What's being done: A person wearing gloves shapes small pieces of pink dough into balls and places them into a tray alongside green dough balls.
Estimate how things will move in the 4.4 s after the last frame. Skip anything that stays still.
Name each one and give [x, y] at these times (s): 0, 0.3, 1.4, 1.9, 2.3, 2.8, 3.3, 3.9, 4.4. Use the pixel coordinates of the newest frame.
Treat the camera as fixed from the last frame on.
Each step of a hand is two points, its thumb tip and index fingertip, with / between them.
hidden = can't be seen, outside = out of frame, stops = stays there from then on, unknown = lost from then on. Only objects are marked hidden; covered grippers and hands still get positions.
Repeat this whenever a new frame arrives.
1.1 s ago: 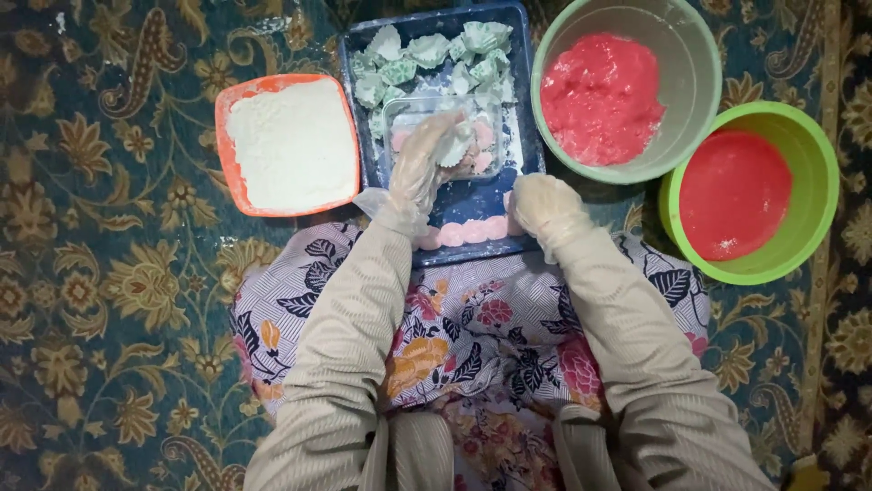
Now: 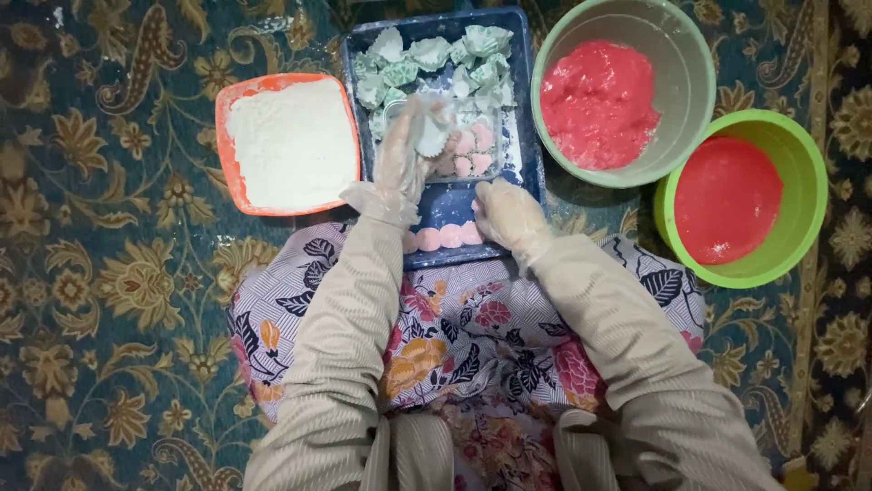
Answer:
pink dough ball: [478, 207] [493, 177] [483, 164] [474, 154] [446, 126] [405, 114] hidden hidden [408, 124]
green and white paper cup liner: [432, 135] [461, 153] [475, 163] [467, 159] hidden hidden hidden hidden hidden
green and white paper cup liner: hidden hidden hidden hidden hidden hidden hidden [398, 73] [472, 137]
left hand: [415, 96]/[443, 104] [449, 113]/[467, 125] [464, 109]/[461, 159] [431, 144]/[407, 132] [424, 162]/[407, 135] [418, 128]/[417, 143] [392, 122]/[391, 117] [393, 87]/[403, 89] [445, 150]/[455, 145]
right hand: [479, 211]/[486, 207] [487, 182]/[487, 161] [468, 183]/[475, 140] [466, 162]/[470, 140] [445, 133]/[444, 113] [407, 113]/[404, 102] [416, 126]/[422, 129] [471, 147]/[468, 137] [484, 143]/[482, 141]

